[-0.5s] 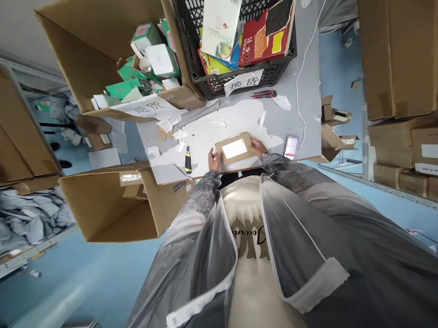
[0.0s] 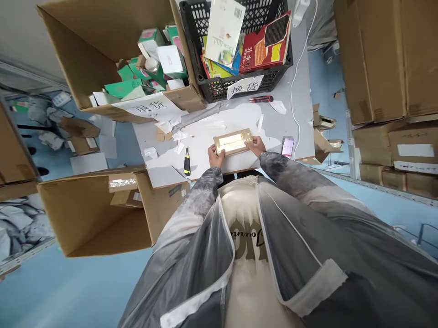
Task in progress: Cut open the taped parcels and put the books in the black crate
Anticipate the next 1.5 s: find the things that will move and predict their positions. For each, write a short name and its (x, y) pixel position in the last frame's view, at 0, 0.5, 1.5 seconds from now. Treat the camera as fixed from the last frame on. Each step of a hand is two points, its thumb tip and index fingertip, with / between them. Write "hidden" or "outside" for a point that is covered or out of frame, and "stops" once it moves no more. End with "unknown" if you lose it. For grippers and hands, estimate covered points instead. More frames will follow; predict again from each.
left hand: (224, 148)/(218, 145) (200, 161)/(191, 160) (192, 162)/(190, 164)

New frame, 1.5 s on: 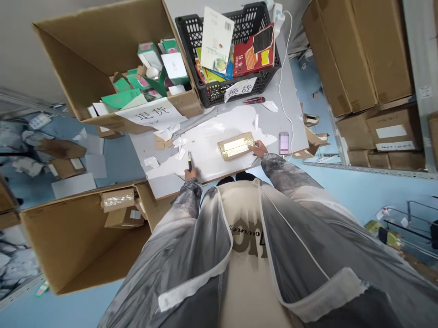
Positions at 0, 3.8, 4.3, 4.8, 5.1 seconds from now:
small taped cardboard parcel: (236, 146) (246, 142) stops
black and yellow utility knife: (190, 164) (251, 141) (241, 147) (232, 151) (230, 155)
left hand: (194, 168)/(192, 170) (245, 144)/(241, 140) (233, 150)/(233, 144) (228, 157)/(226, 150) (229, 156)/(226, 153)

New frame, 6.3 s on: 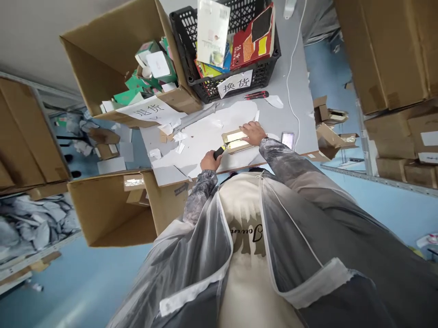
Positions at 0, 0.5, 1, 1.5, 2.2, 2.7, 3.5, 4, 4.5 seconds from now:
black and yellow utility knife: (219, 152) (220, 157) (226, 157) (223, 156) (220, 152) (227, 152) (226, 160) (210, 166) (221, 156)
left hand: (221, 155)/(216, 154) (222, 160)/(216, 159) (227, 161)/(223, 157) (224, 161)/(221, 156) (220, 156)/(220, 152) (227, 157)/(226, 151) (225, 167)/(226, 160) (211, 168)/(211, 164) (221, 159)/(220, 153)
right hand: (237, 140)/(237, 128) (242, 139)/(242, 129) (244, 132)/(245, 127) (244, 130)/(247, 133) (239, 154)/(235, 135) (241, 152)/(236, 132) (240, 152)/(236, 134) (244, 148)/(248, 127) unknown

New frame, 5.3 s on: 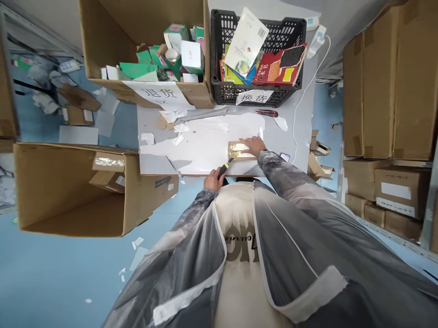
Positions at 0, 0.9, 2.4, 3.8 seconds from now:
black and yellow utility knife: (223, 169) (222, 168) (218, 159) hidden
left hand: (223, 174)/(220, 166) (223, 170)/(220, 165) (218, 161)/(219, 155) unknown
right hand: (241, 151)/(240, 139) (235, 156)/(236, 153) (254, 169)/(257, 159) (251, 166)/(253, 157)

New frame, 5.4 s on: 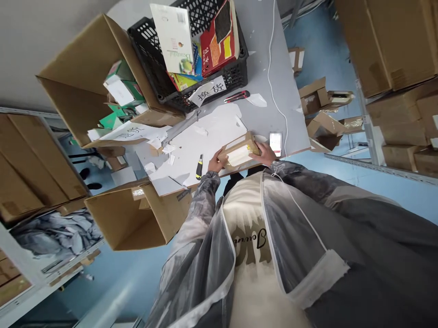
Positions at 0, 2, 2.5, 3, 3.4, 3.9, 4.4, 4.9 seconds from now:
small taped cardboard parcel: (239, 152) (236, 143) (237, 143) (239, 142) (234, 147) (233, 147) (234, 147) (241, 158)
black and yellow utility knife: (199, 167) (238, 140) (226, 150) (210, 164) (215, 165) (216, 166) (216, 167) (221, 169)
left hand: (228, 156)/(221, 149) (236, 142)/(235, 136) (225, 152)/(225, 147) (212, 167)/(213, 164) (219, 166)/(221, 163) (221, 166)/(222, 160) (220, 166)/(221, 161) (224, 171)/(225, 164)
right hand: (249, 153)/(253, 141) (248, 136)/(249, 132) (251, 137)/(249, 135) (254, 136)/(253, 136) (242, 148)/(232, 136) (232, 150)/(229, 135) (229, 146)/(228, 136) (234, 147)/(235, 145)

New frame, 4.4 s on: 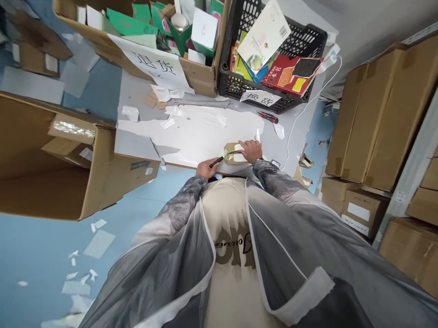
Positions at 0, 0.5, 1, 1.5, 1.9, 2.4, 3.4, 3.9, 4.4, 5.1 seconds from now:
small taped cardboard parcel: (239, 153) (239, 165) (242, 165) (242, 165) (244, 169) (241, 166) (245, 166) (242, 166) (245, 167) (241, 164)
black and yellow utility knife: (218, 161) (221, 167) (220, 168) (222, 167) (227, 168) (219, 166) (221, 168) (218, 165) (220, 167) (218, 161)
left hand: (219, 162)/(219, 158) (220, 169)/(221, 163) (219, 172)/(221, 165) (222, 172)/(223, 165) (224, 172)/(227, 166) (219, 169)/(222, 164) (221, 167)/(223, 170) (216, 166)/(217, 169) (220, 167)/(218, 167) (216, 163)/(214, 162)
right hand: (237, 150)/(238, 141) (240, 153)/(239, 152) (233, 150)/(243, 156) (235, 157)/(233, 151) (239, 155)/(237, 156) (236, 156)/(237, 155) (239, 172)/(246, 161) (234, 173)/(239, 173) (245, 176)/(246, 167) (251, 172)/(252, 165)

